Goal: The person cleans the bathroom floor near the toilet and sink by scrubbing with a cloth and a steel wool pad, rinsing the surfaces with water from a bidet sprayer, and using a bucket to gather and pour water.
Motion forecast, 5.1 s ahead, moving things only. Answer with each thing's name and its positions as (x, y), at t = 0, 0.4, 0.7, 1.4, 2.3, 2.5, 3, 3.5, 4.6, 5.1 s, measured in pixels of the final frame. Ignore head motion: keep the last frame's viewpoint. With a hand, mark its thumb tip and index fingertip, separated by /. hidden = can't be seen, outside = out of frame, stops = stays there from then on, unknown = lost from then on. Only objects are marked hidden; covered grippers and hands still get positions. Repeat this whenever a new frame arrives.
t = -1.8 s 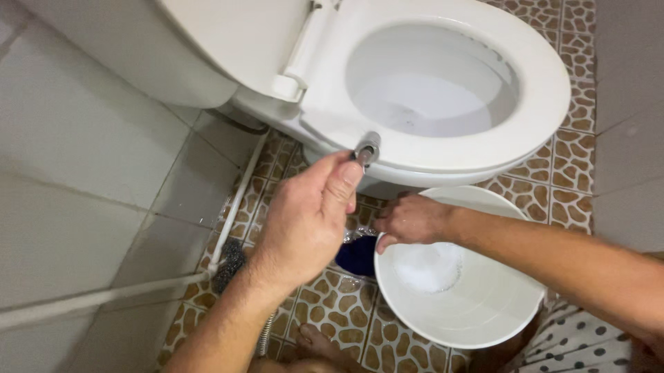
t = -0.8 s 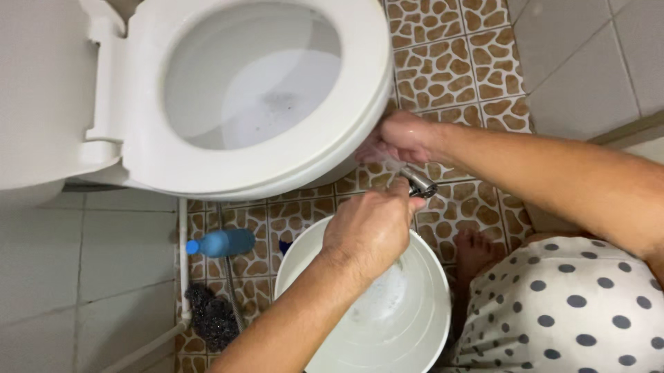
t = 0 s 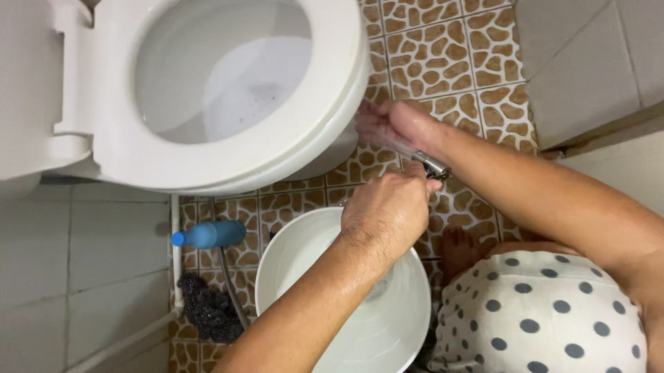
chrome bidet sprayer: (431, 169) (316, 239) (337, 227) (11, 113) hidden outside hidden hidden hidden hidden
white toilet seat: (226, 73) (226, 73) (226, 73) (226, 73) (226, 73) (226, 73) (226, 73) outside outside outside
left hand: (434, 183)/(411, 180) (309, 271)/(301, 237) (335, 264)/(320, 236) outside/(45, 128) unknown
right hand: (375, 108)/(357, 111) (331, 183)/(330, 176) (329, 184)/(324, 180) (173, 160)/(222, 157) (293, 99)/(317, 81) (262, 128)/(297, 93) outside unknown

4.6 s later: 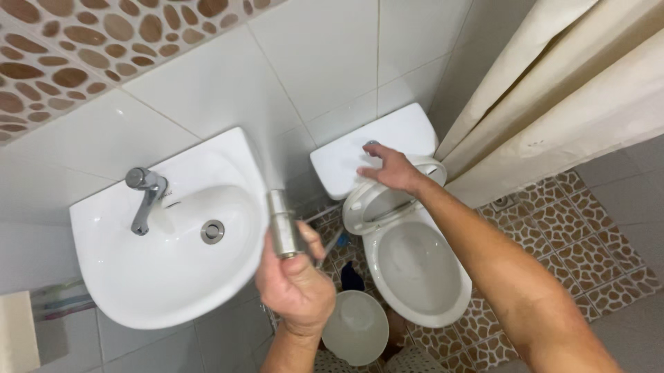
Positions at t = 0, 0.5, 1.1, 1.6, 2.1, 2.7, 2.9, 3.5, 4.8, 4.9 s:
chrome bidet sprayer: (283, 226) (271, 252) (195, 304) outside (186, 339) (161, 338) (211, 317) outside outside outside
left hand: (295, 259)/(292, 219) (276, 279)/(278, 233) (205, 325)/(219, 301) outside (191, 358)/(215, 336) (168, 358)/(199, 342) (208, 345)/(224, 312) outside outside outside
right hand: (358, 172)/(364, 146) outside (242, 166)/(241, 150) (226, 263)/(248, 247) (229, 271)/(233, 261) (236, 261)/(265, 262) (251, 266)/(247, 250) outside outside outside

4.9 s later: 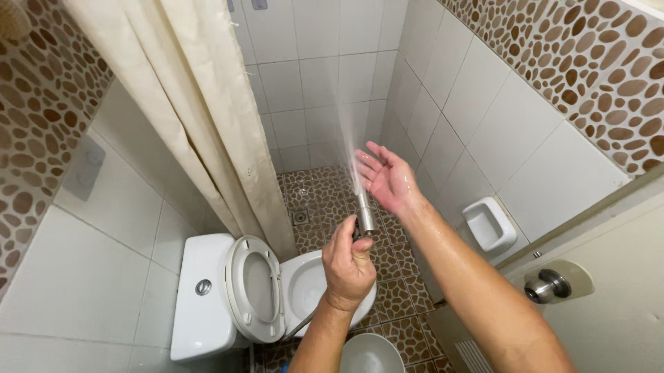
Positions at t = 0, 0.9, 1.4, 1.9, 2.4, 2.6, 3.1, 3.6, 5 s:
chrome bidet sprayer: (363, 216) (381, 207) (410, 208) (349, 224) (319, 221) (356, 258) (377, 253) (346, 226) (395, 224)
left hand: (365, 235)/(355, 216) (388, 225)/(372, 206) (409, 223)/(402, 207) (348, 236)/(346, 224) (319, 238)/(320, 227) (355, 269)/(352, 261) (385, 265)/(375, 252) (356, 239)/(353, 231) (389, 233)/(393, 233)
right hand: (384, 149)/(368, 145) (374, 158)/(360, 154) (415, 155)/(398, 149) (360, 220)/(350, 214) outside/(286, 361) outside outside (352, 334)/(349, 332) (349, 309)/(344, 296)

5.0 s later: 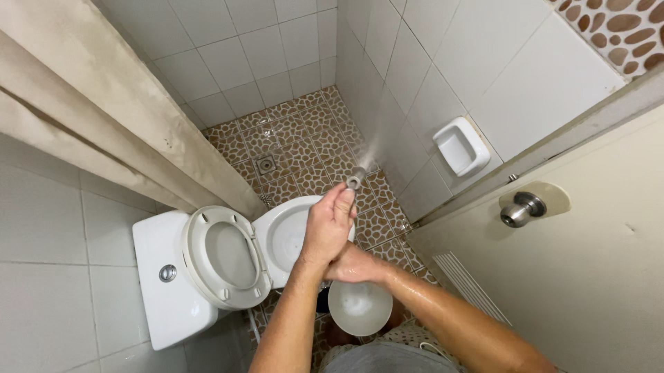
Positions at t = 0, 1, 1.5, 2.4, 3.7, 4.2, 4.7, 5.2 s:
chrome bidet sprayer: (356, 179) (387, 217) (319, 202) (267, 185) (368, 182) (368, 185) (363, 191) (365, 184)
left hand: (350, 193)/(355, 189) (376, 235)/(390, 227) (293, 216)/(331, 206) (248, 200)/(283, 189) (360, 196)/(361, 179) (373, 211)/(355, 181) (326, 249)/(277, 232) outside
right hand: (321, 274)/(315, 260) (469, 174)/(455, 166) (514, 114)/(493, 96) (487, 76)/(469, 61) (370, 212)/(359, 188) (363, 202)/(363, 183) (360, 214)/(356, 206) (364, 205)/(358, 200)

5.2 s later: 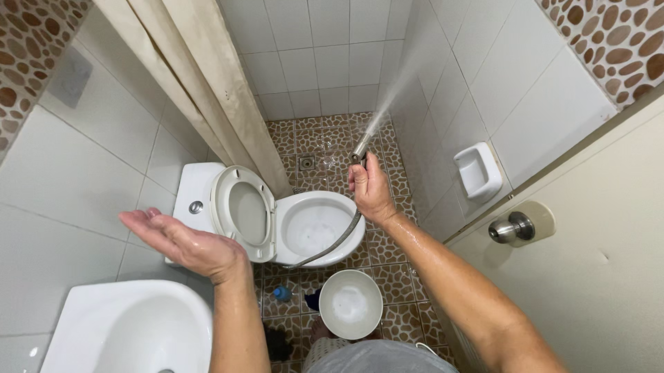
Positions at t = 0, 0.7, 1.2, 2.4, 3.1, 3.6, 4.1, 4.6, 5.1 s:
chrome bidet sprayer: (360, 150) (378, 173) (335, 114) (344, 161) (337, 161) (334, 177) (292, 184) (324, 157) (365, 134)
left hand: (152, 221)/(124, 216) (380, 187)/(380, 159) (337, 127)/(336, 99) (347, 162)/(347, 163) (340, 162)/(336, 158) (338, 176)/(334, 172) (296, 184)/(291, 181) (321, 161)/(319, 155) (365, 139)/(364, 144)
right hand: (353, 165)/(352, 165) (371, 190)/(376, 172) (330, 133)/(336, 118) (344, 174)/(338, 167) (338, 179)/(331, 172) (338, 193)/(333, 184) (299, 198)/(290, 194) (333, 164)/(325, 170) (351, 108)/(339, 114)

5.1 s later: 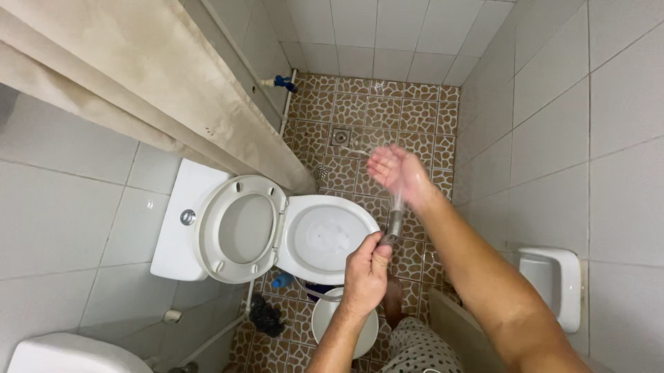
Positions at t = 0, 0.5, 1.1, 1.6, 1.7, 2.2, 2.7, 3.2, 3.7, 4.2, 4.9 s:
chrome bidet sprayer: (393, 228) (362, 175) (201, 293) (197, 314) (194, 319) (197, 297) (232, 279) (260, 253) (276, 242) (280, 245) (319, 267)
cream shower curtain: (140, 83) (140, 83) (171, 99) (219, 57) (239, 51) (413, 69) (457, 61) (473, 94) (447, 79) (415, 67) (368, 83)
left hand: (390, 244)/(389, 237) (361, 190)/(351, 181) (216, 309)/(222, 294) (205, 338)/(200, 317) (202, 342)/(197, 320) (203, 323)/(201, 304) (237, 307)/(232, 285) (263, 277)/(258, 260) (279, 259)/(278, 250) (283, 261)/(279, 253) (313, 288)/(308, 269)
right hand: (394, 146)/(375, 149) (381, 141)/(372, 139) (202, 183)/(192, 176) (195, 100)/(192, 49) (238, 80)/(211, 20) (413, 59)/(443, 26) (343, 118)/(339, 84) (418, 92)/(435, 43) (381, 94)/(386, 54) (333, 112)/(338, 74) (320, 134)/(311, 141)

